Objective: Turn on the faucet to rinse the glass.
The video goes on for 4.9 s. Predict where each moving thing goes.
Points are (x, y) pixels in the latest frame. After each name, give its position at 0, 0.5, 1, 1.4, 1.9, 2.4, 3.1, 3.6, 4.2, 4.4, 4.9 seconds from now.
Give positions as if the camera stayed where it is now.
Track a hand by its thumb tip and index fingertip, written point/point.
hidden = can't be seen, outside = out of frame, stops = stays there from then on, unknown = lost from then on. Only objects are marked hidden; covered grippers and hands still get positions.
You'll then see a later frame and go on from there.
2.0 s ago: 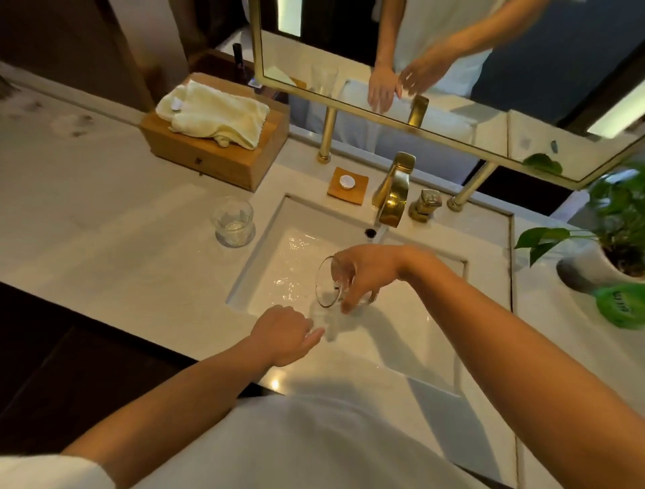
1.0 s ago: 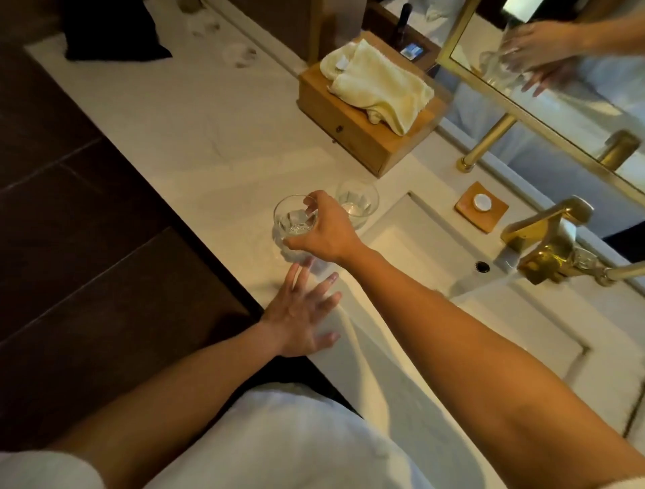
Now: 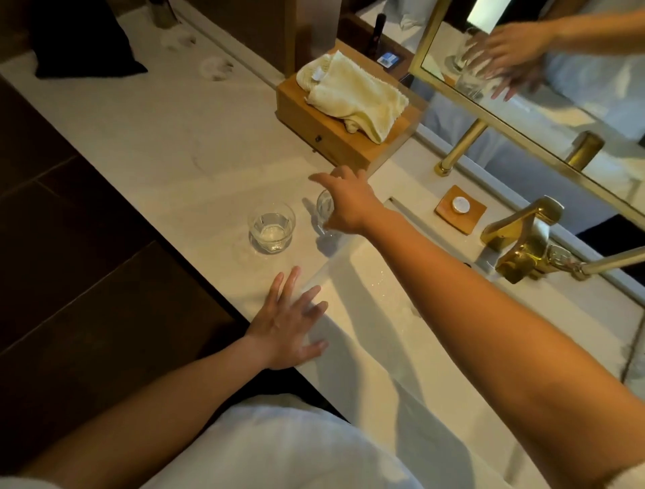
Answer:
clear drinking glass: (329, 210) (338, 225) (400, 245) (456, 250) (474, 291) (468, 293) (473, 296) (474, 300) (473, 298) (461, 304) (464, 299)
left hand: (325, 341)/(322, 299) (323, 342)/(318, 305) (383, 273)/(392, 224) (468, 283)/(467, 236) (474, 318)/(473, 275) (456, 317)/(466, 285) (448, 293)/(467, 301) (500, 309)/(503, 311) (484, 285)/(478, 289) (464, 327)/(469, 319) (487, 287)/(490, 300)
right hand: (321, 221)/(313, 174) (326, 250)/(336, 199) (370, 264)/(421, 209) (436, 270)/(500, 237) (455, 299)/(506, 284) (451, 300)/(484, 281) (453, 306)/(474, 275) (487, 278)/(467, 281) (485, 282)/(457, 280) (473, 291)/(450, 294) (477, 281)/(476, 279)

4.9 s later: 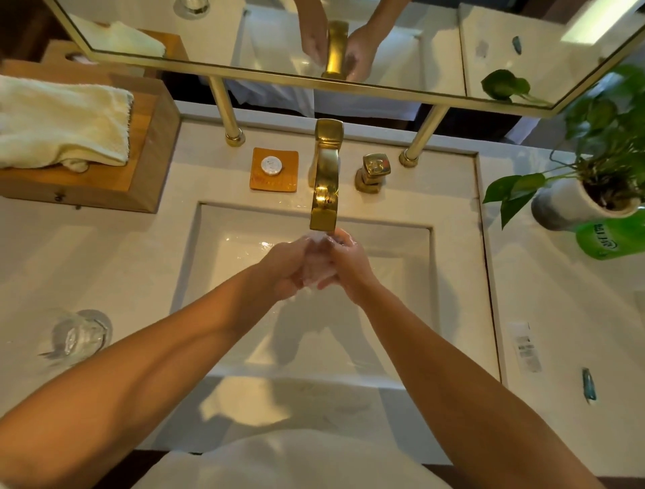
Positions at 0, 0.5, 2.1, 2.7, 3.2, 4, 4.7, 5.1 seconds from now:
clear drinking glass: (317, 262) (310, 249) (323, 251) (324, 254) (314, 247) (310, 250) (315, 263) (320, 256)
left hand: (326, 240)/(337, 249) (324, 251)/(322, 262) (327, 271)/(325, 274) (319, 251)/(328, 246) (336, 253)/(328, 254) (315, 236)/(315, 253) (329, 284)/(319, 283) (323, 243)/(322, 245)
right hand: (318, 238)/(317, 235) (328, 230)/(304, 254) (319, 244)/(306, 259) (327, 226)/(303, 245) (322, 236)/(303, 252) (322, 230)/(302, 243) (320, 248)/(307, 267) (306, 236)/(310, 234)

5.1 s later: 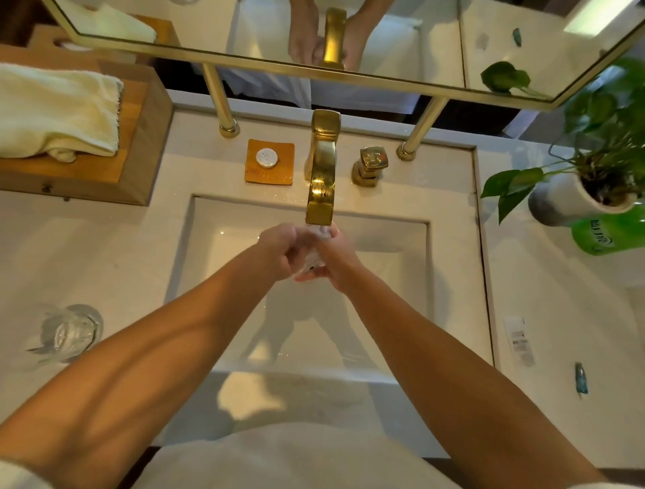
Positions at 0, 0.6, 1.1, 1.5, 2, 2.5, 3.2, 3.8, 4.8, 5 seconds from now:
clear drinking glass: (315, 250) (315, 251) (320, 248) (318, 252) (306, 260) (313, 248) (315, 251) (316, 251) (318, 244) (319, 241)
left hand: (318, 237)/(318, 240) (328, 268)/(314, 271) (325, 240)/(326, 253) (337, 269)/(313, 269) (295, 262)/(286, 258) (299, 257)/(309, 265) (323, 264)/(310, 247) (326, 272)/(324, 237) (337, 276)/(326, 233) (336, 275)/(328, 234)
right hand: (301, 230)/(305, 228) (313, 233)/(311, 260) (324, 226)/(301, 238) (315, 241)/(305, 255) (315, 232)/(300, 252) (319, 241)/(319, 233) (322, 220)/(310, 231) (301, 227)/(303, 235) (381, 166)/(389, 141) (362, 181)/(357, 146)

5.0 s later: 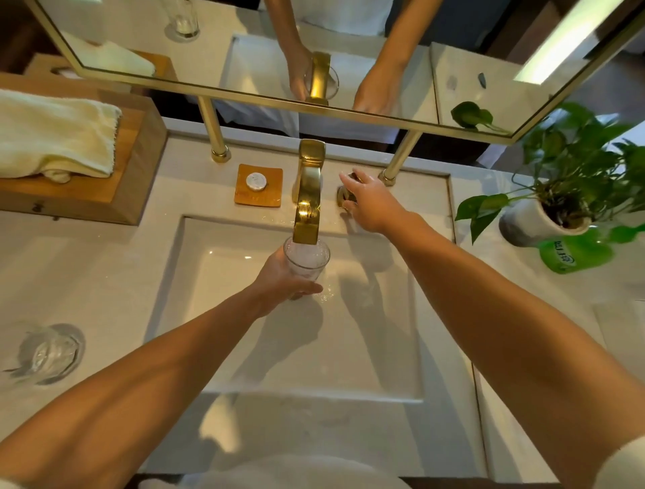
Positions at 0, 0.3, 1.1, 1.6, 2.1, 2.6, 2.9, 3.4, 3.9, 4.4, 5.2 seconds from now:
clear drinking glass: (306, 260) (303, 256) (305, 279) (320, 305) (316, 302) (280, 286) (279, 312) (250, 300) (164, 290) (70, 286) (78, 289)
left hand: (322, 292)/(315, 253) (321, 285)/(309, 245) (308, 312)/(305, 267) (287, 304)/(319, 275) (298, 298)/(311, 262) (279, 337)/(279, 290) (287, 351)/(272, 312) (208, 370)/(187, 334) (189, 387)/(153, 349) (191, 385)/(131, 357) (186, 384)/(125, 352)
right hand: (347, 204)/(342, 172) (356, 202)/(343, 169) (330, 245)/(320, 252) (311, 291)/(303, 295) (313, 268)/(277, 275) (295, 291)/(279, 281) (255, 344)/(257, 291) (246, 340)/(229, 287) (169, 329)/(132, 285) (68, 322)/(23, 276) (75, 323)/(32, 272)

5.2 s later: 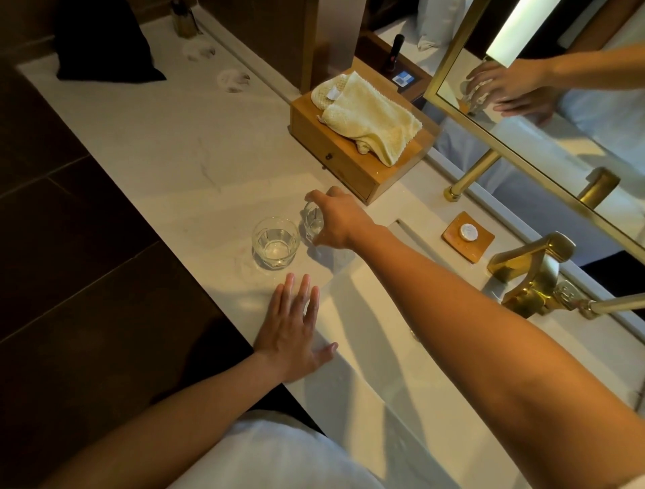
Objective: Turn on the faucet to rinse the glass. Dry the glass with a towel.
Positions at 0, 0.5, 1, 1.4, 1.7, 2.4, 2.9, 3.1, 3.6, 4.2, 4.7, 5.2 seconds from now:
clear drinking glass: (314, 222) (317, 221) (319, 223) (321, 224) (321, 224) (321, 224) (321, 224) (321, 224) hidden hidden (326, 224) (374, 233)
yellow towel: (367, 116) (367, 116) (367, 116) (374, 110) (374, 123) (362, 138) (374, 138) (393, 152) (460, 208) (420, 234) (406, 242) (418, 249)
left hand: (335, 339)/(312, 284) (334, 339)/(311, 285) (383, 251)/(377, 253) (381, 125)/(374, 119) (370, 95)/(362, 71) (362, 114)/(353, 103) (374, 83)/(378, 101) (408, 94)/(391, 104) (492, 150)/(482, 149) (400, 175)/(390, 161) (336, 251)/(340, 193) (377, 261)/(391, 217)
right hand: (308, 244)/(308, 195) (308, 247)/(313, 191) (393, 209)/(397, 208) (402, 132)/(410, 134) (394, 114)/(410, 118) (372, 124)/(390, 140) (392, 113)/(407, 116) (415, 126)/(438, 133) (529, 197)/(473, 198) (474, 229)/(444, 224) (449, 230)/(416, 225) (455, 231)/(416, 225)

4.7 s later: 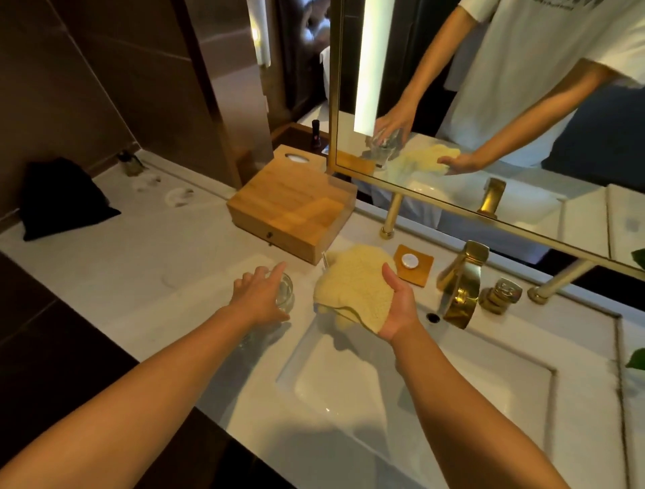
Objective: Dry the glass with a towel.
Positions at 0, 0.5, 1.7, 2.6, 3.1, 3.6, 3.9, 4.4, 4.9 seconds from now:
clear drinking glass: (279, 293) (317, 289) (349, 264) (337, 304) (339, 308) (347, 327) (335, 312) (341, 314) (347, 321)
yellow towel: (355, 286) (364, 292) (399, 270) (368, 324) (362, 334) (372, 330) (367, 325) (382, 329) (361, 356)
left hand: (291, 316)/(282, 264) (323, 314)/(324, 272) (368, 262)/(365, 254) (360, 324)/(368, 317) (364, 313)/(355, 322) (344, 284)/(359, 297) (336, 279)/(352, 303) (350, 275)/(354, 311) (350, 306)/(352, 328)
right hand: (376, 267)/(352, 271) (378, 267)/(347, 271) (428, 239)/(382, 230) (362, 353)/(353, 323) (337, 350)/(335, 309) (343, 312)/(333, 290) (327, 337)/(326, 312) (353, 337)/(354, 307) (352, 368)/(341, 351)

